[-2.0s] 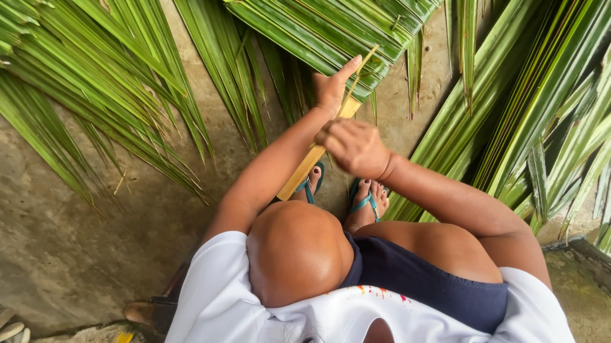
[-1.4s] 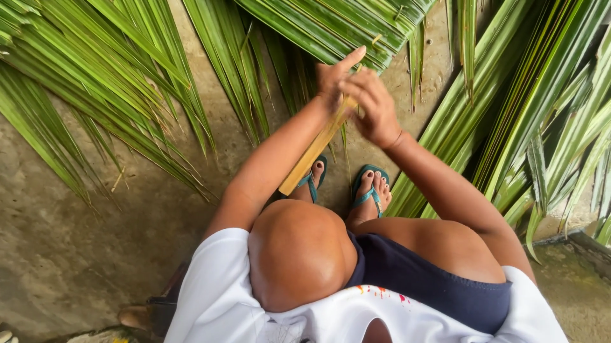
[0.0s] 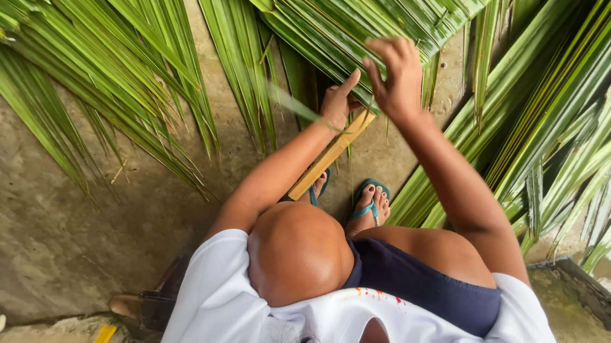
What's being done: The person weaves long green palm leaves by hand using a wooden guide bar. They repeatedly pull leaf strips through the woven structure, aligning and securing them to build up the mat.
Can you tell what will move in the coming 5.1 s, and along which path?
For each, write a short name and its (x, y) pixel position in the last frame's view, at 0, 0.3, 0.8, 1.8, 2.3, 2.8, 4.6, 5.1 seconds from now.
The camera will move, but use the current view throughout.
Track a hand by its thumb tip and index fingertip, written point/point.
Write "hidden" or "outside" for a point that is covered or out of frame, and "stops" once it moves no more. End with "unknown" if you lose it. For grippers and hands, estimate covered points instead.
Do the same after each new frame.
wooden guide bar: (331, 154) (330, 154) (331, 150) (347, 151) (344, 149) (325, 153) stops
long green palm leaf: hidden hidden hidden (542, 143) (565, 165) outside (370, 150) (374, 147)
left hand: (360, 73)/(348, 97) (358, 76)/(358, 91) (365, 80)/(361, 89) (337, 106)/(332, 93) (356, 163)/(362, 161) (381, 209)/(388, 208) (338, 121)/(345, 118) (339, 122)/(345, 119)
right hand: (369, 60)/(365, 47) (361, 28)/(365, 23) (352, 38)/(370, 28) (567, 86)/(579, 85) outside outside (584, 52)/(601, 35) (583, 58)/(600, 43)

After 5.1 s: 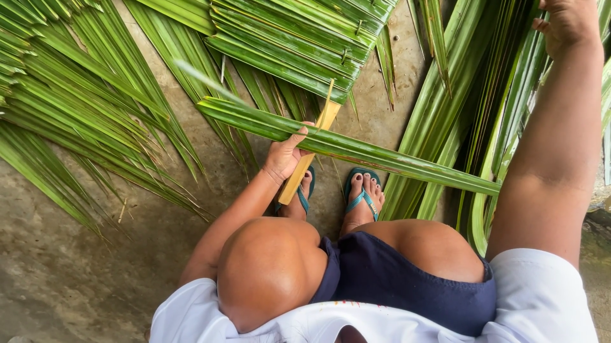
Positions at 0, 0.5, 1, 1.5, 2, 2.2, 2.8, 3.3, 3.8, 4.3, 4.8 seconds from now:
woven palm leaf mat: (301, 38) (301, 38) (301, 38) (301, 38) (301, 38) (301, 38) (301, 38) (301, 38) (301, 38) (317, 66) (318, 76)
wooden guide bar: (307, 157) (307, 157) (307, 157) (307, 157) (307, 157) (307, 157) (307, 157) (307, 157) (307, 157) (304, 169) (310, 165)
long green palm leaf: (346, 148) (345, 150) (354, 161) (346, 149) (336, 146) (335, 146) (334, 149) (341, 146) (342, 142) (347, 137) (359, 136)
long green palm leaf: (525, 86) (518, 140) (339, 146) (333, 123) (331, 123) (331, 122) (333, 129) (342, 125) (341, 121) (345, 116) (361, 118)
left hand: (305, 132)/(312, 126) (310, 131)/(303, 121) (305, 147)/(300, 135) (310, 127)/(301, 118) (308, 123)/(300, 117) (308, 123)/(300, 117) (303, 125)/(293, 119) (300, 111)/(297, 115) (304, 114)/(300, 115) (323, 119)/(314, 116) (333, 108)/(332, 109)
right hand: (537, 7)/outside (518, 92)/(505, 79) (346, 147)/(344, 143) (342, 126)/(343, 122) (339, 129)/(342, 127) (340, 130)/(343, 128) (337, 144)/(347, 136) (336, 134)/(363, 127) (340, 134)/(345, 128) (337, 130)/(342, 122) (352, 120)/(358, 116)

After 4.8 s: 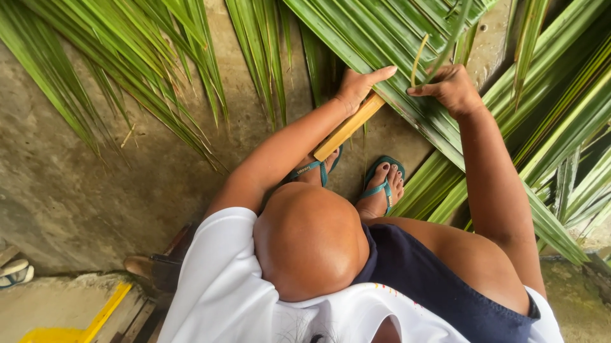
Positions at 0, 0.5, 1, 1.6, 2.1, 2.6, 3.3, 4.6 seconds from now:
woven palm leaf mat: (420, 21) (435, 21) (455, 9) (449, 4) outside outside outside (442, 26)
wooden guide bar: (349, 127) (354, 127) (358, 126) (355, 126) (369, 116) (370, 121) (384, 130) (342, 188)
long green palm leaf: (411, 110) (413, 112) (413, 111) (408, 111) (416, 109) (409, 100) (397, 91) (331, 45)
long green palm leaf: (420, 91) (423, 93) (424, 90) (419, 90) (428, 91) (426, 89) (413, 69) (355, 20)
left hand: (395, 70)/(390, 72) (393, 70)/(384, 79) (392, 74)/(367, 81) (385, 81)/(372, 75) (397, 65)/(359, 78) (392, 73)/(370, 71) (416, 71)/(394, 65) (407, 89)/(383, 91)
right hand: (409, 90)/(417, 88) (408, 90)/(442, 90) (410, 89)/(432, 92) (408, 93)/(417, 86) (430, 104)/(440, 79) (405, 111)/(434, 91) (411, 69)/(413, 67) (408, 75)/(413, 70)

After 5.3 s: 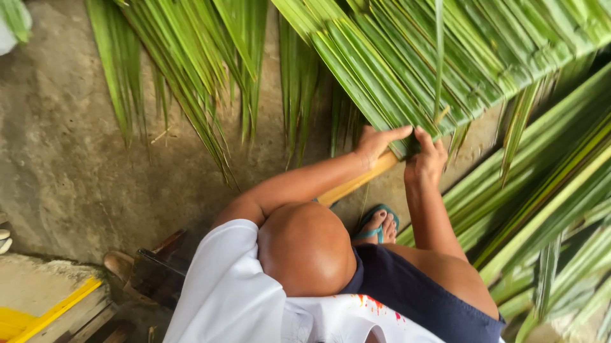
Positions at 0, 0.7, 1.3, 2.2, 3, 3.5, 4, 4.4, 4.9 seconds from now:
woven palm leaf mat: (449, 57) (416, 75) (422, 75) (426, 71) (437, 55) (439, 60) (437, 62) (440, 66) (439, 59)
wooden guide bar: (358, 180) (364, 171) (370, 168) (386, 164) (390, 157) (386, 158) (389, 158) (391, 161) (393, 153)
long green palm leaf: (358, 95) (359, 84) (370, 81) (385, 75) (395, 65) (390, 70) (387, 70) (396, 69) (401, 58)
long green palm leaf: (380, 81) (380, 73) (389, 70) (406, 66) (416, 57) (410, 60) (409, 58) (414, 61) (420, 51)
left hand: (411, 132)/(390, 132) (419, 119)/(394, 120) (427, 115)/(403, 120) (442, 100)/(410, 113) (451, 99)/(431, 103) (447, 95)/(418, 106) (446, 100)/(417, 107) (452, 100)/(419, 108) (454, 88)/(415, 100)
right hand: (420, 129)/(424, 127) (428, 114)/(424, 118) (411, 143)/(406, 149) (425, 141)/(413, 154) (439, 132)/(402, 150) (452, 122)/(455, 122) (449, 125)/(439, 128) (464, 119)/(449, 128) (464, 113)/(451, 128)

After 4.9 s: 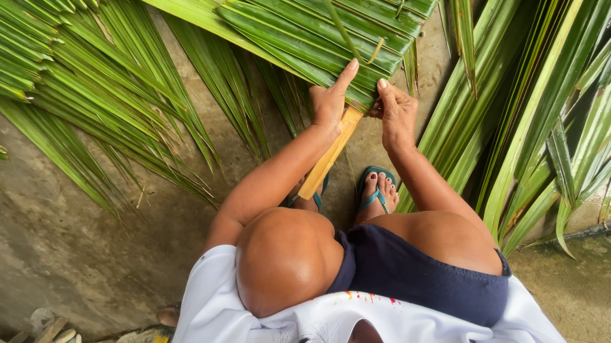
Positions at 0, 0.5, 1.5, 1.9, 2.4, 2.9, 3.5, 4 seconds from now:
woven palm leaf mat: (329, 40) (328, 40) (321, 41) (320, 39) (326, 36) (323, 41) (340, 21) outside
long green palm leaf: (291, 57) (291, 57) (284, 58) (283, 56) (283, 56) (280, 64) (285, 76) (292, 78)
long green palm leaf: (305, 41) (306, 41) (298, 43) (297, 41) (297, 42) (294, 48) (295, 57) (303, 56)
left hand: (357, 64)/(328, 90) (352, 63)/(323, 90) (353, 64)/(333, 95) (349, 65)/(329, 86) (346, 65)/(329, 90) (342, 68)/(335, 85) (355, 78)/(341, 89) (352, 87)/(337, 100)
right hand: (382, 81)/(377, 101) (369, 68)/(377, 72) (362, 108)/(356, 108) (359, 89)/(384, 70) (350, 63)/(381, 60) (348, 66)/(354, 66) (354, 65)/(366, 63) (356, 68)/(372, 65)

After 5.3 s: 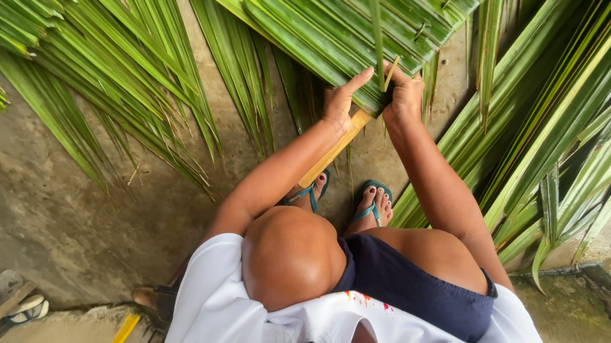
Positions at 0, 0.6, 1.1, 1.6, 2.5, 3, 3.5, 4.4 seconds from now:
woven palm leaf mat: (363, 40) (359, 36) (360, 34) (358, 32) (345, 20) (355, 22) (359, 31) (366, 44)
thin stitching strip: (378, 43) (378, 43) (378, 43) (378, 43) hidden hidden (491, 63) (394, 116)
long green palm leaf: (310, 59) (308, 52) (315, 47) (310, 47) (302, 50) (302, 51) (313, 44) (310, 52)
long green palm leaf: (327, 46) (325, 38) (331, 33) (328, 33) (318, 32) (318, 34) (332, 31) (328, 42)
left hand: (371, 71)/(367, 74) (379, 68)/(373, 75) (390, 73)/(367, 75) (386, 71)/(364, 75) (373, 69)/(356, 75) (374, 77)/(355, 79) (385, 66)/(368, 83) (379, 69)/(374, 86)
right hand: (382, 64)/(412, 77) (385, 61)/(415, 73) (424, 56)/(408, 61) (390, 71)/(393, 71) unknown

